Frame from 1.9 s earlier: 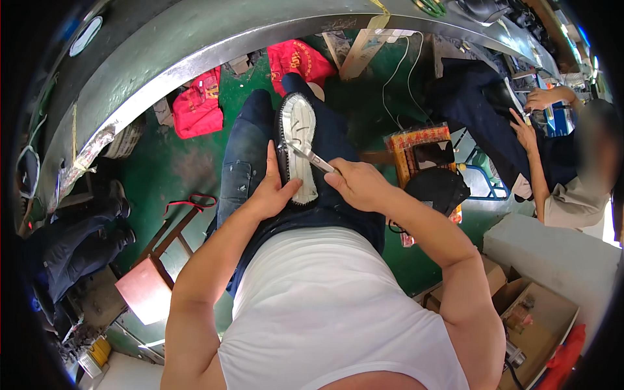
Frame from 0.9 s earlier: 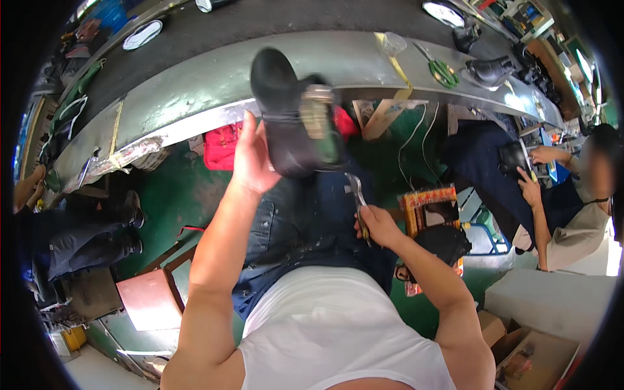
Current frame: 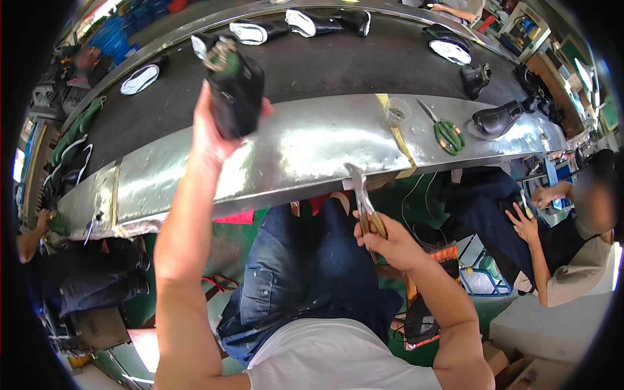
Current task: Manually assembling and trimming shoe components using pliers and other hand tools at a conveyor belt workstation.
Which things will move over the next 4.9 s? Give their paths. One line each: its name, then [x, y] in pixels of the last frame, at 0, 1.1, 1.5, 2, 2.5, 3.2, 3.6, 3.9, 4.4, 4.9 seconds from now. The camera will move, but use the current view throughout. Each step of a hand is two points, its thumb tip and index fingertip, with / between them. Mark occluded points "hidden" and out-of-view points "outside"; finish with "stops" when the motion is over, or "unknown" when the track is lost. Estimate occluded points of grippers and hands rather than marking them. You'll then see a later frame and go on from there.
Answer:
metal lasting pliers: [364, 202] [322, 36] [378, 78] [347, 282] [348, 275] [328, 294] [320, 286] [314, 277] [352, 238] [316, 240]
black boot with white insole: [234, 90] [249, 79] [249, 79] [249, 79] [249, 79] [249, 79] [249, 79] [249, 79] [249, 79] hidden
black boot with white insole: [324, 22] [316, 21] [313, 75] [327, 312] [319, 283] [309, 326] [298, 320] [296, 317] [314, 298] [302, 300]
left hand: [206, 80]/[251, 81] [235, 132]/[225, 117] [252, 131]/[218, 96] [312, 292]/[306, 254] [317, 239]/[307, 221] [297, 279]/[296, 251] [287, 272]/[286, 251] [283, 264]/[283, 246] [301, 289]/[293, 257] [275, 264]/[292, 247]
right hand: [364, 236]/[355, 220] [317, 36]/[314, 42] [374, 93]/[362, 98] [349, 298]/[346, 297] [349, 294]/[344, 294] [335, 320]/[331, 313] [325, 308]/[328, 308] [324, 292]/[325, 280] [345, 255]/[340, 254] [316, 260]/[317, 256]

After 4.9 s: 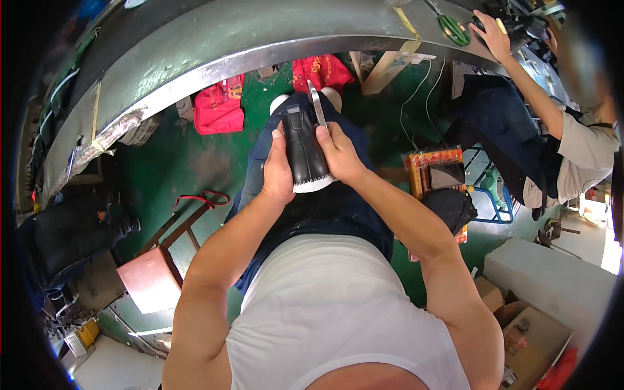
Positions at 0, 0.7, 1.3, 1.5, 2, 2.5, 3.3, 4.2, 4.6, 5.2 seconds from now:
metal lasting pliers: [318, 107] [306, 131] [349, 91] [357, 121] [351, 151] [370, 168] [365, 174] [360, 169] [355, 174] [366, 176]
black boot with white insole: [306, 146] [310, 144] [309, 134] [313, 135] [322, 167] [321, 151] [335, 167] [342, 163] [334, 165] [339, 162]
left hand: [271, 130]/[291, 118] [286, 124]/[307, 124] [311, 139]/[290, 111] [306, 119]/[304, 116] [303, 182]/[313, 155] [304, 182]/[289, 140] [317, 168]/[314, 159] [326, 181]/[327, 175] [323, 176]/[311, 147] [343, 175]/[318, 134]
right hand: [318, 125]/[318, 131] [314, 171]/[319, 118] [325, 128]/[339, 105] [332, 149]/[340, 136] [338, 180]/[341, 165] [371, 188]/[367, 181] [372, 197]/[370, 199] [376, 184]/[393, 189] [376, 181]/[377, 172] [380, 194]/[373, 177]

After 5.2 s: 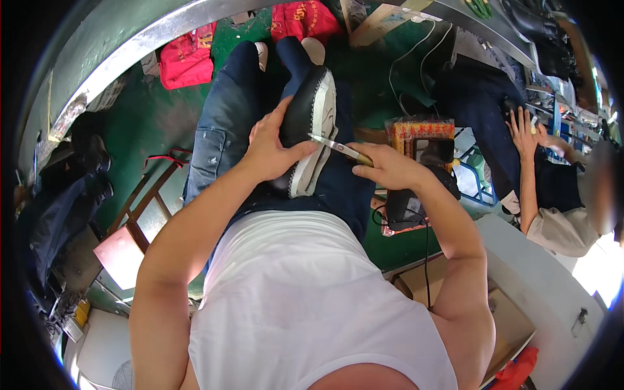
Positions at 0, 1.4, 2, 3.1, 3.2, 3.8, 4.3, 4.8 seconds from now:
metal lasting pliers: [340, 148] [315, 132] [319, 174] [306, 168] [313, 179] [311, 153] [337, 123] [339, 116]
black boot with white insole: [309, 132] [300, 133] [296, 130] [299, 132] [302, 134] [306, 133] [303, 135] [302, 140]
left hand: [313, 148]/[288, 97] [303, 136]/[278, 101] [300, 135]/[285, 105] [302, 139]/[289, 108] [305, 142]/[289, 108] [295, 164]/[271, 116] [307, 124]/[284, 101] [308, 127]/[290, 101]
right hand: [354, 172]/[349, 149] [328, 145]/[333, 144] [335, 192]/[342, 175] [326, 185]/[338, 168] [327, 199]/[341, 185] [324, 169]/[336, 164] [370, 135]/[364, 106] [372, 132]/[363, 101]

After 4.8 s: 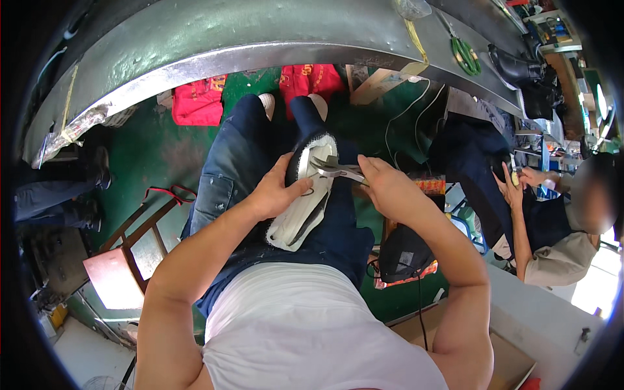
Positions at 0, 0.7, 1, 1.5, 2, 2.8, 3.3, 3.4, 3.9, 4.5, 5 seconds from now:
metal lasting pliers: [339, 172] [323, 184] [321, 188] [339, 190] [336, 207] [335, 152] [346, 167] [348, 165] [353, 133] [335, 182] [318, 188]
left hand: [310, 180]/[295, 154] [305, 187]/[287, 156] [306, 164]/[293, 145] [312, 176]/[299, 147] [311, 187]/[326, 164] [308, 185]/[322, 162] [307, 179]/[295, 147] [312, 166]/[300, 147] [310, 156]/[312, 157] [295, 152]/[306, 156] [303, 154]/[305, 154]
right hand: [369, 187]/[362, 158] [332, 207]/[345, 202] [316, 209]/[322, 214] [340, 200]/[338, 213] [346, 198]/[331, 220] [341, 164]/[348, 183] [351, 188]/[357, 199] [352, 186]/[358, 196] [342, 156]/[347, 157] [352, 204]/[354, 193] [315, 212]/[322, 214]

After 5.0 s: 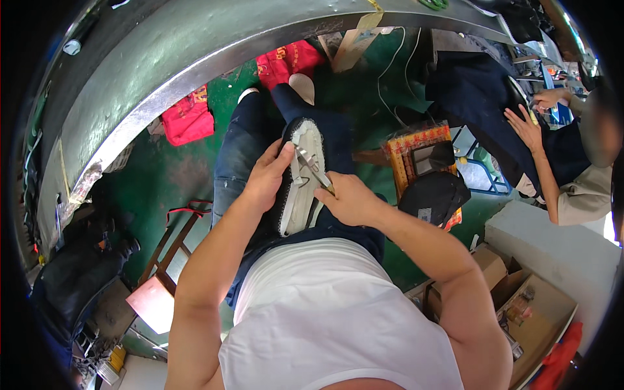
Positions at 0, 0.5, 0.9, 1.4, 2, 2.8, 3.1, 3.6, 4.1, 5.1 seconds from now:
metal lasting pliers: [314, 169] [335, 181] [342, 109] outside [347, 14] [320, 127] [310, 121] [325, 129] [333, 132] [362, 158]
left hand: [288, 142]/[294, 139] [310, 149]/[308, 143] [310, 145]/[302, 138] [311, 151]/[303, 144] [311, 144]/[303, 135] [308, 144]/[296, 135] [305, 143]/[303, 139] [303, 141]/[300, 139] [308, 154]/[281, 136] [290, 110]/[299, 122]
right hand: [316, 194]/[325, 192] [342, 196]/[328, 203] [340, 138]/[343, 145] outside outside [306, 133]/[310, 127] [309, 140]/[310, 119] [343, 156]/[342, 128] [356, 156]/[355, 130] [368, 164]/[353, 171]

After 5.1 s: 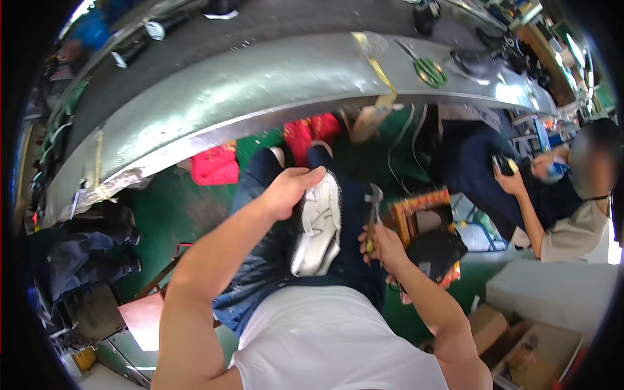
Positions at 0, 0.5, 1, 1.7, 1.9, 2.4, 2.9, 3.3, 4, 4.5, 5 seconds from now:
metal lasting pliers: [373, 216] [364, 211] [330, 220] [319, 237] [329, 233] [337, 211] [314, 191] [310, 213] [338, 179] [323, 194] [334, 158]
black boot with white insole: [317, 222] [297, 213] [310, 214] [313, 210] [312, 214] [311, 219] [305, 220] [306, 219] [307, 204] [293, 228] [234, 216]
left hand: [322, 167]/[327, 179] [303, 240]/[291, 216] [318, 245]/[287, 217] [283, 211]/[287, 207] [287, 212]/[287, 204] [306, 224]/[302, 197] [305, 232]/[294, 202] [299, 227]/[283, 209] [304, 244]/[284, 185] [275, 236]/[302, 211] [205, 237]/[220, 198]
right hand: [378, 222]/[364, 228] [361, 230]/[356, 227] [353, 233]/[343, 206] [329, 254]/[333, 246] [345, 247]/[344, 228] [346, 232]/[349, 228] [323, 206]/[335, 205] [324, 229]/[334, 227] [328, 205]/[321, 202] [310, 229]/[310, 211] [329, 187]/[336, 172]

